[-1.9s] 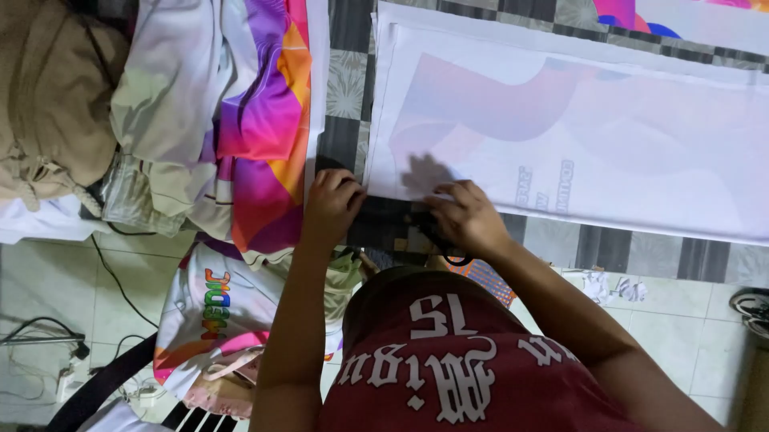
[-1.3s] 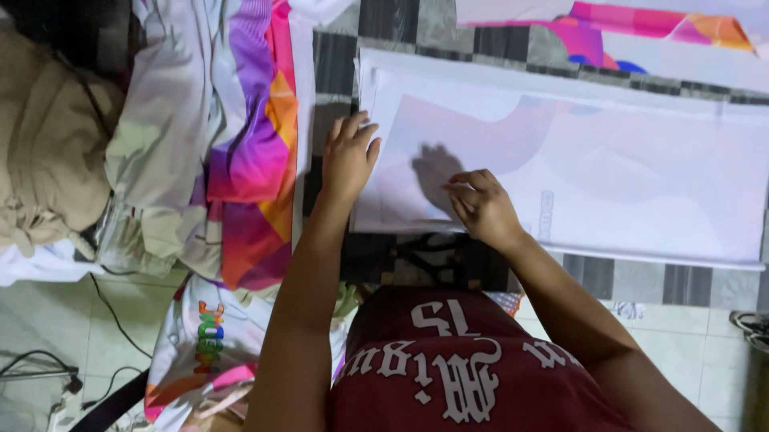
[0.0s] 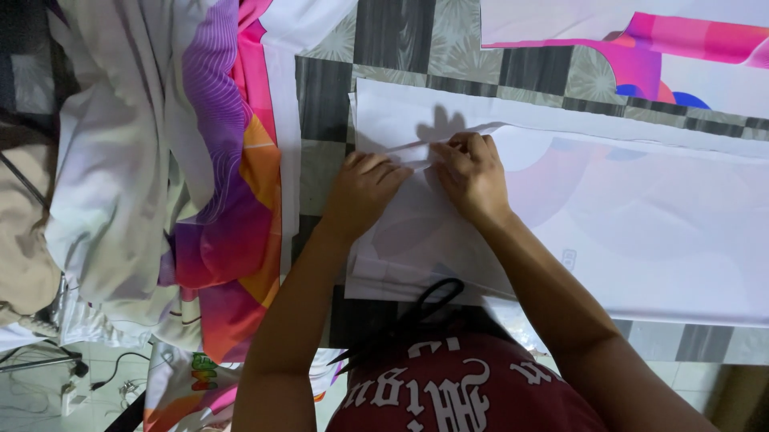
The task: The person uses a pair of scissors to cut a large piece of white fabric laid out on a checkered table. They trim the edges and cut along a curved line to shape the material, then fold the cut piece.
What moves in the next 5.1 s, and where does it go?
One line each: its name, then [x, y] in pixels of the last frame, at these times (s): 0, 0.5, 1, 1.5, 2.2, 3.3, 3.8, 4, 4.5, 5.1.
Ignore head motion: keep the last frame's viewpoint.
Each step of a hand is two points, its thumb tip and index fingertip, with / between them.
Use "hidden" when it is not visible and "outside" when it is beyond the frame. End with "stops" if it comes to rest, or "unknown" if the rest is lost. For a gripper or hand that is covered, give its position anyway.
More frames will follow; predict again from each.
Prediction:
black scissors: [402, 325] [402, 325] [402, 325] [401, 328] [455, 409] [393, 377] [393, 372] [392, 373] [386, 359] [385, 351]
folded white fabric with faint print: [571, 214] [572, 215] [570, 226] [572, 259] [567, 285] [556, 284] [556, 293] stops
left hand: [404, 175]/[409, 171] [405, 158]/[412, 152] [375, 233]/[377, 228] [378, 293]/[379, 276] [359, 313]/[356, 312] [360, 310]/[354, 312] [356, 310]/[348, 321] [350, 314]/[344, 326] [356, 321]/[360, 326] [358, 322]/[363, 328]
right hand: [443, 162]/[437, 145] [447, 160]/[448, 146] [448, 324]/[438, 313] [441, 341]/[431, 325] outside outside/[385, 403] outside/[386, 396] outside/[386, 397] [373, 414]/[372, 392] [374, 401]/[372, 389]

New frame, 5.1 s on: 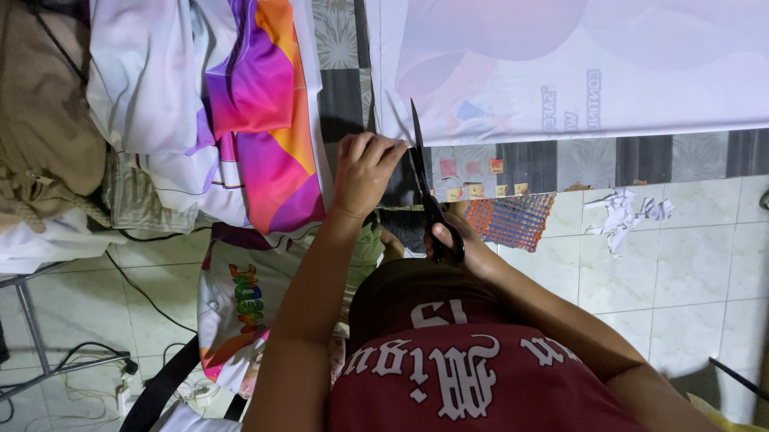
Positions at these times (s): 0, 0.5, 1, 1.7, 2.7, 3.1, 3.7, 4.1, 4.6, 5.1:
black scissors: [428, 198] [428, 196] [428, 198] [424, 203] [425, 161] [428, 162] [430, 143] [430, 140] [432, 137] [429, 122]
right hand: [427, 225]/[423, 230] [428, 223]/[427, 227] [426, 223]/[424, 234] [422, 228]/[424, 239] [430, 183]/[430, 201] [432, 188]/[434, 203] [436, 164]/[441, 188] [444, 165]/[445, 177] [448, 169]/[451, 174] [444, 148]/[451, 156]

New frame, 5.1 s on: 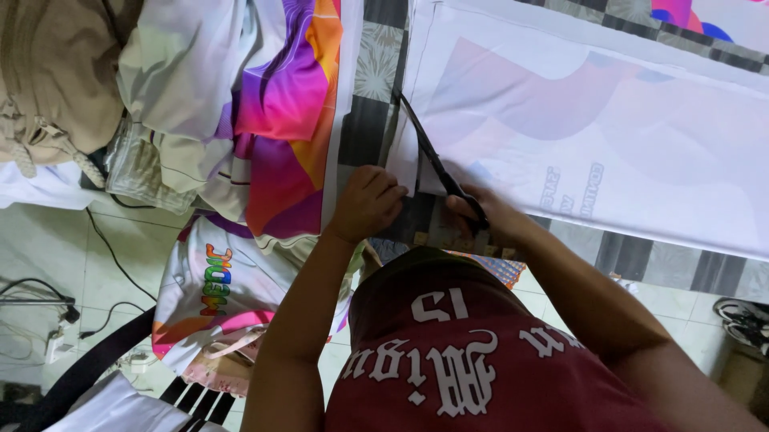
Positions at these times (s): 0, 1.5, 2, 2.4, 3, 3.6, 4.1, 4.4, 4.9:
black scissors: [440, 170] [703, 350] outside outside outside [610, 265] [519, 268] stops
folded white fabric with faint print: [607, 134] [563, 118] [563, 118] [598, 119] [711, 166] outside [705, 168] [702, 165] [703, 161]
small white fabric offcut: [402, 154] [647, 337] hidden hidden hidden hidden hidden hidden hidden
left hand: [403, 189]/[404, 190] [577, 277]/[605, 267] [605, 199]/[623, 176] [575, 174]/[571, 138] [662, 214]/[652, 175] [513, 172]/[521, 169] [511, 158]/[506, 160] [523, 164]/[518, 158] [532, 153]/[511, 156]
right hand: [447, 199]/[452, 206] [673, 366]/[679, 360] outside [751, 235]/outside outside [626, 300]/[597, 305] [529, 304]/[507, 307] [523, 297]/[500, 304] [528, 297]/[502, 305]

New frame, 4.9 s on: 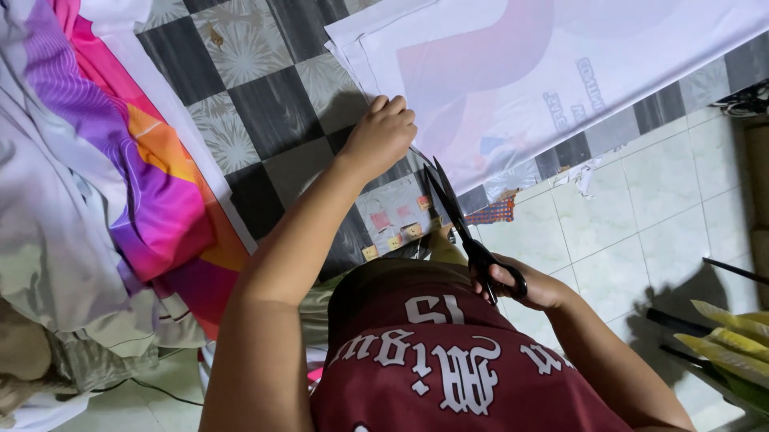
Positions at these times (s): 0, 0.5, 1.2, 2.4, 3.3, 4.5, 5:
black scissors: [464, 233] [463, 234] [445, 223] [446, 220] [435, 202] [433, 207] [429, 172]
left hand: [413, 128]/[396, 144] [405, 140]/[396, 143] [408, 137]/[403, 142] [413, 140]/[415, 127] [413, 143]/[410, 133] [411, 143]/[411, 133] [411, 142]/[407, 124]
right hand: [482, 263]/[472, 276] [485, 263]/[472, 276] [457, 251]/[445, 262] [460, 250]/[449, 259] [439, 229]/[434, 236] [431, 232]/[435, 244] [431, 198]/[428, 214]

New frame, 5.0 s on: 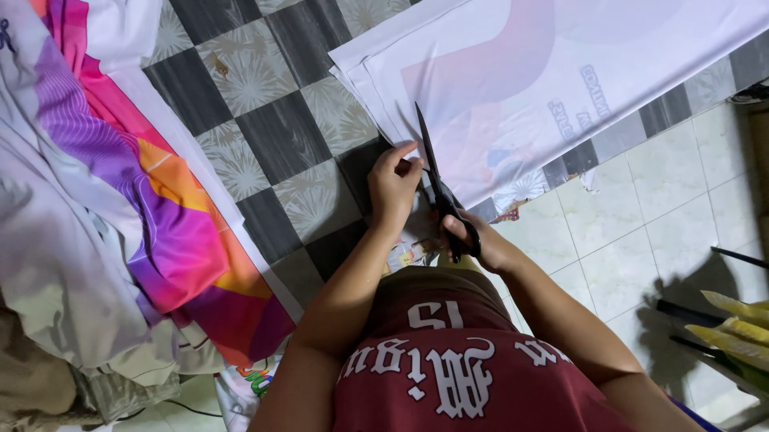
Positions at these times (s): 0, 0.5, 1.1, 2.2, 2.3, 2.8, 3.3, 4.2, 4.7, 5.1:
black scissors: [439, 190] [435, 181] [434, 182] [429, 163] [429, 162] [426, 130] [423, 130] [414, 98] [407, 73] [464, 112]
folded white fabric with faint print: [567, 46] [568, 45] [570, 43] [572, 44] [572, 46] [573, 45] [572, 46] [571, 41] [572, 40] [589, 44]
white fabric offcut strip: hidden hidden hidden [387, 107] [386, 107] [389, 103] [386, 101] [382, 99] [381, 103] [393, 146]
left hand: [419, 159]/[414, 143] [417, 159]/[412, 141] [417, 158]/[411, 142] [418, 160]/[415, 141] [418, 160]/[415, 141] [419, 160]/[414, 143] [418, 162]/[412, 143] [417, 165]/[410, 148] [415, 169]/[412, 150] [428, 194]/[426, 169]
right hand: [442, 216]/[439, 230] [437, 207]/[434, 224] [435, 202]/[438, 218] [427, 180]/[429, 201] [427, 180]/[430, 200] [430, 143]/[430, 175] [421, 144]/[425, 175] [412, 117]/[422, 146] [414, 80]/[420, 125] [442, 178]/[456, 172]

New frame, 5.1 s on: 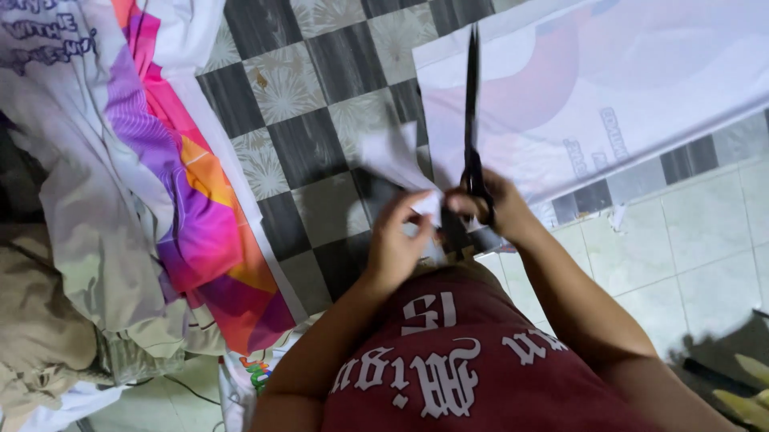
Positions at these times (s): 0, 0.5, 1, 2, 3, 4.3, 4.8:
black scissors: [471, 144] [674, 238] outside [696, 65] outside outside outside
folded white fabric with faint print: [607, 84] [607, 84] [630, 69] [574, 86] [561, 91] [740, 66] [743, 78]
white fabric offcut strip: [402, 168] [600, 247] outside hidden hidden hidden hidden
left hand: [430, 216]/[430, 192] [574, 285]/[598, 226] [545, 200]/[525, 177] [428, 225]/[421, 216] [665, 116]/[641, 95] outside outside
right hand: [444, 203]/[460, 198] [625, 258]/[623, 264] outside [695, 127]/[717, 104] outside outside outside

